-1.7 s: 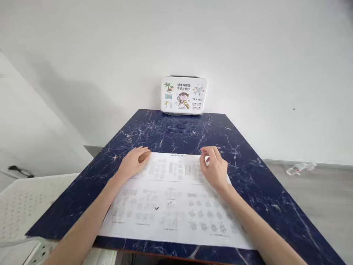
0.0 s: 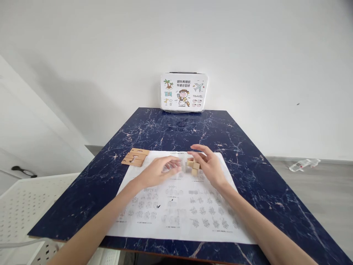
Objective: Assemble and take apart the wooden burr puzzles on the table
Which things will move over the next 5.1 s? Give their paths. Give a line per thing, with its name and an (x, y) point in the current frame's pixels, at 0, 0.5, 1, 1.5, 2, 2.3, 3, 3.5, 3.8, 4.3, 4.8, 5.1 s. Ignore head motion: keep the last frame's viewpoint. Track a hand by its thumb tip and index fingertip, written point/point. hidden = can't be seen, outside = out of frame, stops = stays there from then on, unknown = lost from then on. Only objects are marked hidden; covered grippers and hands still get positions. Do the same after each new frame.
pale notched wooden block: (194, 164) (184, 155) (181, 158) (179, 157) (178, 159) (180, 158) (178, 160) (177, 166) (177, 166) (177, 165) (181, 167) (184, 163)
pale notched wooden block: hidden (188, 159) (184, 160) (183, 161) (182, 162) (182, 163) (180, 163) (182, 165) (181, 163) (180, 163) stops
left hand: (181, 168)/(182, 163) (181, 156)/(180, 162) (182, 167)/(180, 153) (185, 173)/(184, 153) (184, 169)/(183, 165) (186, 171)/(185, 161) (183, 166)/(183, 166) (179, 160)/(183, 171) (178, 160)/(186, 164) (177, 159)/(184, 168) (175, 158)/(183, 167) (169, 152)/(175, 149)
right hand: (194, 152)/(192, 148) (192, 156)/(191, 152) (187, 162)/(186, 162) (185, 164)/(185, 165) (184, 165)/(183, 167) (185, 165)/(187, 169) (184, 167)/(183, 168) (183, 169)/(180, 167) (185, 168)/(182, 162) (177, 178)/(181, 154) (179, 177)/(181, 156) (180, 170)/(184, 153)

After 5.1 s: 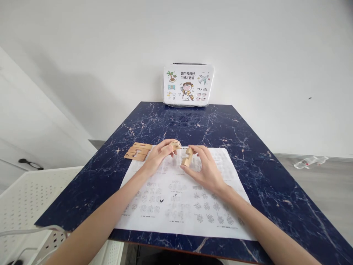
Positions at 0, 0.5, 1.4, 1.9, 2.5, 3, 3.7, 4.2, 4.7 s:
pale notched wooden block: (188, 158) (186, 164) (186, 164) (186, 164) (186, 164) (179, 163) (174, 158) (164, 155) (154, 152)
pale notched wooden block: (176, 146) (178, 149) (177, 150) (175, 155) (178, 161) (173, 165) hidden hidden (150, 152)
pale notched wooden block: (181, 157) (181, 154) (197, 162) (192, 165) (194, 165) (185, 164) (178, 163) (168, 158) (159, 153)
left hand: (173, 146)/(178, 143) (185, 161)/(180, 142) (183, 158)/(177, 143) (181, 161)/(177, 150) (183, 173)/(183, 154) (185, 175)/(186, 155) (182, 169)/(182, 151) (165, 158)/(174, 150) (184, 170)/(194, 159)
right hand: (183, 165)/(188, 148) (190, 158)/(188, 148) (203, 148)/(201, 156) (194, 153)/(194, 158) (195, 153)/(195, 157) (189, 160)/(184, 157) (187, 166)/(178, 157) (189, 164)/(183, 155) (188, 167)/(183, 169)

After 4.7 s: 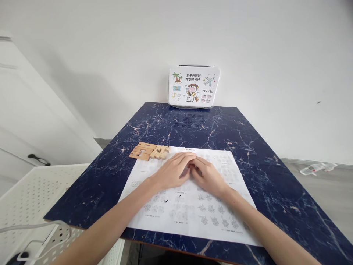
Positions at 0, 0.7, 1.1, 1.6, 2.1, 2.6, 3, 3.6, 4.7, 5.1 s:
flat brown slotted wooden piece: (147, 146) (147, 146) (147, 146) (147, 146) (147, 146) (147, 146) (147, 146) (147, 146) (148, 146) (140, 153)
flat brown slotted wooden piece: (143, 151) (143, 151) (143, 151) (143, 151) (143, 151) (143, 151) (143, 151) (143, 151) (144, 150) (138, 158)
flat brown slotted wooden piece: (140, 156) (140, 156) (140, 156) (140, 156) (140, 156) (140, 156) (140, 156) (140, 156) (142, 155) (136, 164)
left hand: (189, 170)/(199, 159) (190, 176)/(203, 165) (191, 178)/(203, 165) (191, 177)/(203, 166) (191, 177)/(203, 166) (189, 175)/(202, 167) (189, 175)/(201, 168) (190, 176)/(200, 169) (146, 162)/(147, 142) (138, 168)/(138, 152)
right hand: (193, 168)/(187, 169) (191, 172)/(190, 179) (193, 172)/(192, 179) (193, 172)/(192, 180) (193, 172)/(192, 179) (192, 173)/(190, 179) (192, 173)/(190, 180) (192, 174)/(190, 180) (191, 174)/(187, 181) (191, 174)/(187, 181)

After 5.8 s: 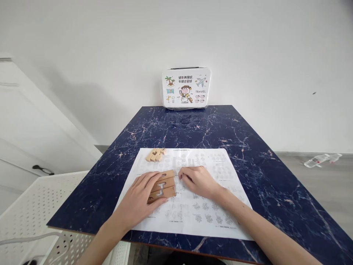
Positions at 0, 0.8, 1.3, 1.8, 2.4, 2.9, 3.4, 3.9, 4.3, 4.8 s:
flat brown slotted wooden piece: (165, 174) (167, 171) (164, 161) (165, 156) (167, 158) (167, 160) (167, 160) (176, 165) stops
flat brown slotted wooden piece: (163, 184) (168, 182) (167, 179) (178, 163) (179, 162) (179, 164) (178, 166) (172, 162) stops
flat brown slotted wooden piece: (163, 194) (167, 193) (167, 182) (167, 182) (167, 182) (167, 182) (167, 182) hidden hidden hidden
left hand: (165, 197)/(163, 174) (168, 172)/(165, 176) (165, 162)/(167, 164) (166, 163)/(169, 155) (168, 170)/(169, 158) (169, 172)/(167, 152) (168, 174)/(170, 154) (174, 178)/(178, 160) (173, 178)/(179, 162) (174, 179)/(179, 163)
right hand: (185, 175)/(181, 181) (172, 199)/(171, 187) (173, 186)/(176, 188) (182, 164)/(183, 171) (184, 162)/(184, 170) (181, 165)/(184, 175) (179, 169)/(183, 179) (177, 171)/(182, 180) stops

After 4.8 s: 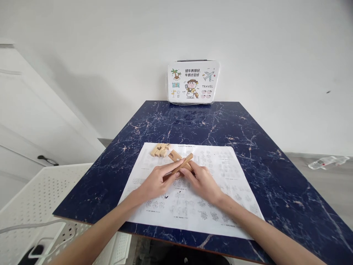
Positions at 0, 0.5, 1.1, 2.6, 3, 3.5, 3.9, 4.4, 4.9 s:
flat brown slotted wooden piece: (183, 162) (182, 161) (170, 151) (176, 161) (176, 161) (177, 163) (180, 165) (180, 169) (188, 143)
flat brown slotted wooden piece: (178, 158) (178, 158) (166, 149) (172, 161) (173, 162) (179, 167) (184, 169) (183, 168) (191, 148)
flat brown slotted wooden piece: hidden hidden (172, 175) (185, 155) (184, 159) (177, 169) (176, 171) (175, 171) (191, 146)
left hand: (179, 174)/(185, 158) (179, 173)/(184, 157) (174, 161)/(171, 147) (180, 175)/(177, 152) (182, 177)/(172, 144) (182, 183)/(175, 146) (185, 186)/(178, 149) (185, 189)/(179, 153) (182, 172)/(174, 145)
right hand: (183, 168)/(185, 175) (182, 168)/(184, 174) (177, 177)/(177, 171) (192, 156)/(196, 166) (193, 155)/(190, 163) (187, 162)/(185, 168) (186, 165)/(186, 172) (185, 165)/(187, 171) (196, 151)/(194, 154)

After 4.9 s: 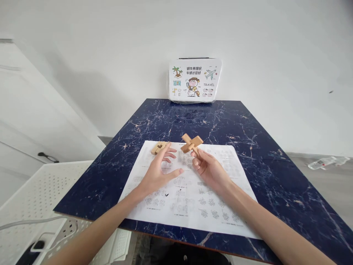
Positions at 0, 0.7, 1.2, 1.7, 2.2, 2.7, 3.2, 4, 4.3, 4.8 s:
pale notched wooden block: (159, 148) (159, 148) (159, 148) (163, 148) (166, 149) (176, 156) (176, 158) (181, 164) stops
pale notched wooden block: (155, 149) (155, 149) (157, 148) (159, 148) (162, 149) (170, 155) (171, 158) (175, 164) (174, 161) (176, 149)
pale notched wooden block: (166, 147) (166, 147) (166, 147) (168, 148) (171, 149) (181, 158) (181, 160) (186, 165) (187, 163) (190, 156)
flat brown slotted wooden piece: (189, 141) (233, 144) stops
flat brown slotted wooden piece: (192, 146) (233, 144) stops
flat brown slotted wooden piece: (192, 144) (232, 143) stops
left hand: (183, 170)/(175, 143) (182, 166)/(183, 165) (170, 159)/(169, 151) (169, 152)/(157, 139) (170, 154)/(163, 141) (181, 163)/(174, 150) (185, 168)/(176, 152) (179, 179)/(181, 156) (179, 175)/(178, 157) (172, 147)/(178, 146)
right hand: (197, 149)/(195, 152) (198, 148)/(198, 152) (191, 152)/(194, 158) (191, 152)/(193, 159) (190, 153)/(193, 159) (190, 153)/(192, 160) (189, 154)/(192, 160) (181, 174)/(185, 154) (183, 170)/(189, 157) (184, 164)/(189, 150)

